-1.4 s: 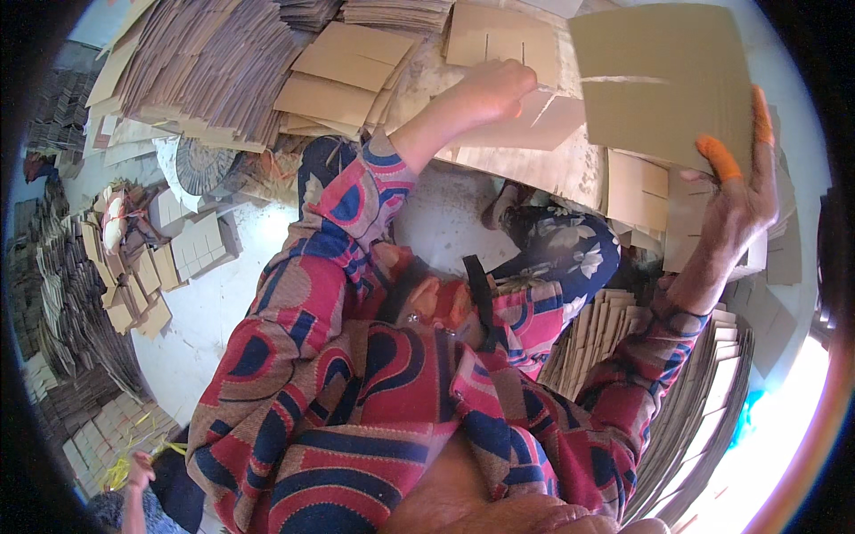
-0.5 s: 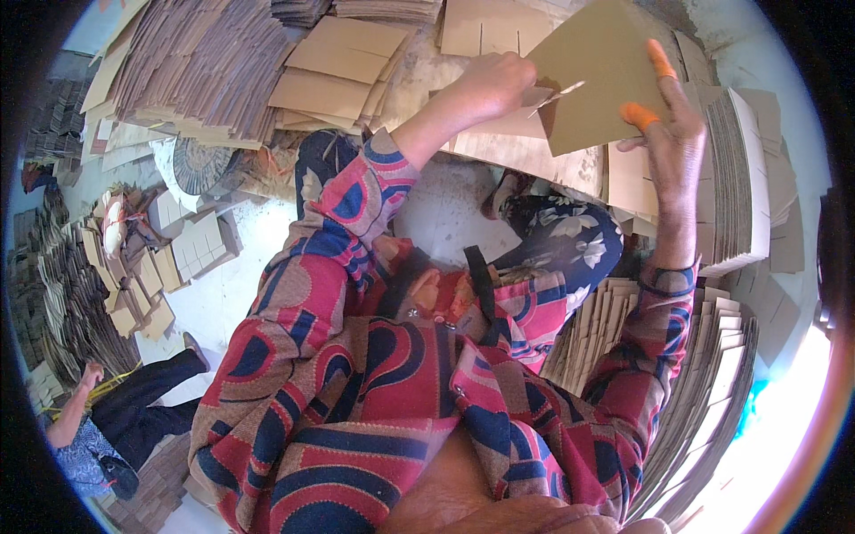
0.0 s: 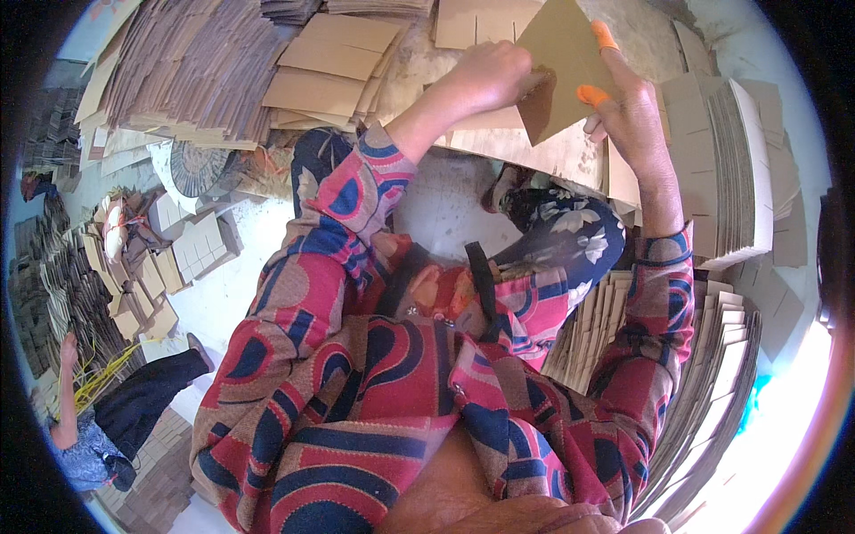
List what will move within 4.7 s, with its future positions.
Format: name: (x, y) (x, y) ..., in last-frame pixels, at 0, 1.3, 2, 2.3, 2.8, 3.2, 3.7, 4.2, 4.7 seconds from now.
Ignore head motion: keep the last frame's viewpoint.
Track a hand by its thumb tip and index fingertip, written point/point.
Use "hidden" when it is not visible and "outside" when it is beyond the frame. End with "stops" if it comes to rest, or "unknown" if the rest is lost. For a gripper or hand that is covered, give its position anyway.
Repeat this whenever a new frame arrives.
long two-slot cardboard strip: (497, 109) (490, 112) (515, 112) (513, 119) (511, 113) (496, 107) (488, 112) (479, 106) (497, 99)
short single-slot cardboard piece: (561, 67) (538, 101) (539, 112) (540, 114) (546, 110) (541, 106) (552, 144) (555, 138) (546, 72)
short single-slot cardboard piece: (637, 164) (637, 164) (637, 164) (637, 164) (636, 76) (657, 25) (413, 50) (439, 72) (470, 105)
left hand: (525, 84)/(516, 75) (513, 89)/(515, 78) (500, 108)/(488, 74) (486, 112)/(474, 80) (473, 113)/(458, 83) (462, 106)/(456, 88) (462, 95)/(464, 92) (472, 94)/(465, 91) (469, 88)/(463, 88)
right hand: (599, 99)/(596, 31) (558, 123)/(560, 67) (608, 106)/(647, 101) (599, 111)/(614, 119) (619, 104)/(622, 99) (707, 74)/(728, 61) (617, 43)/outside (540, 59)/(540, 13) (521, 99)/(503, 57)

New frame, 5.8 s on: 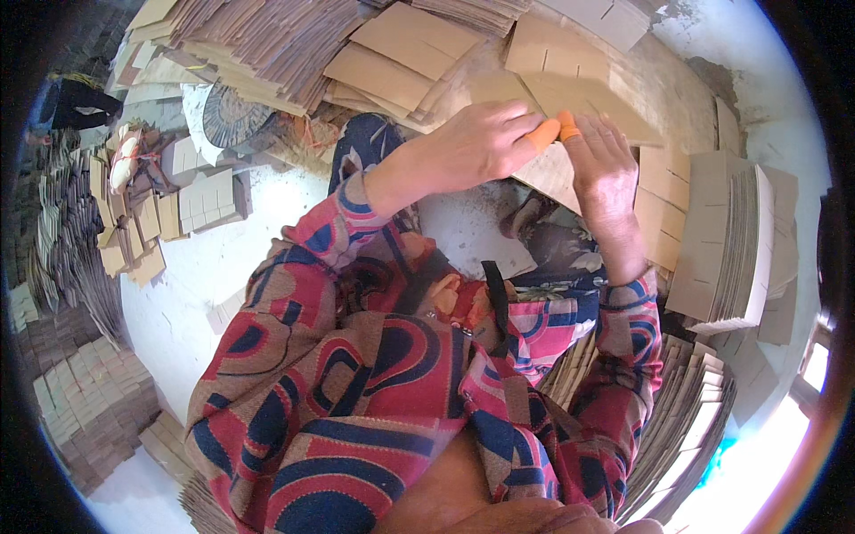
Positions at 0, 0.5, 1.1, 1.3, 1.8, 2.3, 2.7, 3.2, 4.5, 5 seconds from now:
long two-slot cardboard strip: (561, 107) (392, 52) stops
short single-slot cardboard piece: (601, 109) (407, 33) stops
short single-slot cardboard piece: (514, 93) (372, 73) stops
short single-slot cardboard piece: (665, 176) (665, 176) (665, 176) (641, 160) (691, 96) (667, 89) (682, 111) (729, 166) (681, 136) (630, 133)
long two-slot cardboard strip: (558, 53) (558, 53) (558, 53) (558, 53) (558, 53) (558, 53) (568, 61) (622, 78) (577, 132) (620, 122)
left hand: (514, 154)/(540, 133) (433, 103)/(428, 86) (413, 169)/(408, 140) (411, 171)/(405, 146) (488, 147)/(487, 120) (535, 91)/(534, 79) (549, 90)/(542, 88) (586, 77)/(583, 69) (575, 123)/(580, 109) (578, 133)/(568, 100)
right hand: (570, 149)/(563, 116) (592, 118)/(609, 103) (630, 158)/(650, 175) (646, 162)/(653, 168) (692, 186)/(713, 177) (665, 175)/(688, 165) (675, 175)/(702, 171) (712, 211)/(747, 221) (635, 149)/(650, 102) (642, 155)/(678, 159)

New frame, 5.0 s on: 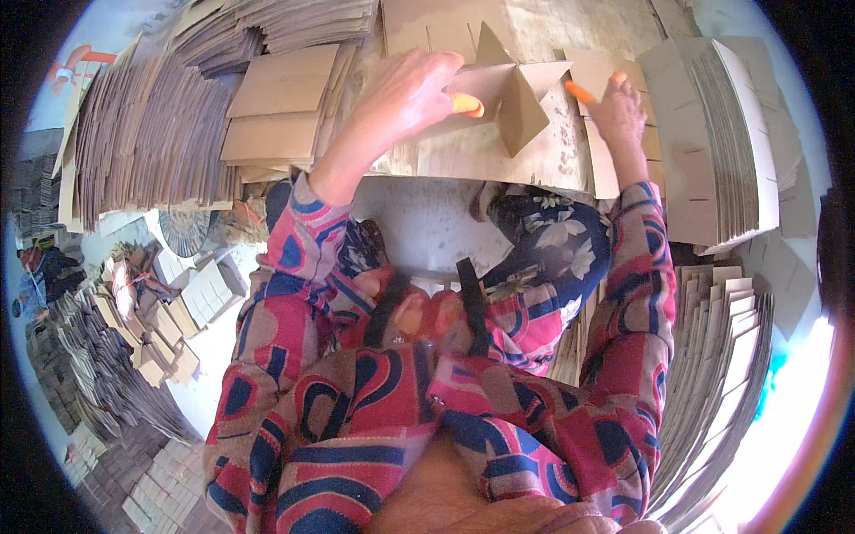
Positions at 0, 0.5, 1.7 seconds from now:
short single-slot cardboard piece: (513, 91) (509, 92) (514, 143)
long two-slot cardboard strip: (488, 88) (467, 94) (424, 107)
short single-slot cardboard piece: (608, 80) (612, 71) (231, 257)
left hand: (473, 109)/(451, 76) (431, 122)/(407, 71) (427, 101)/(422, 92)
right hand: (578, 87)/(623, 73) (609, 92)/(619, 94) (503, 60)/outside

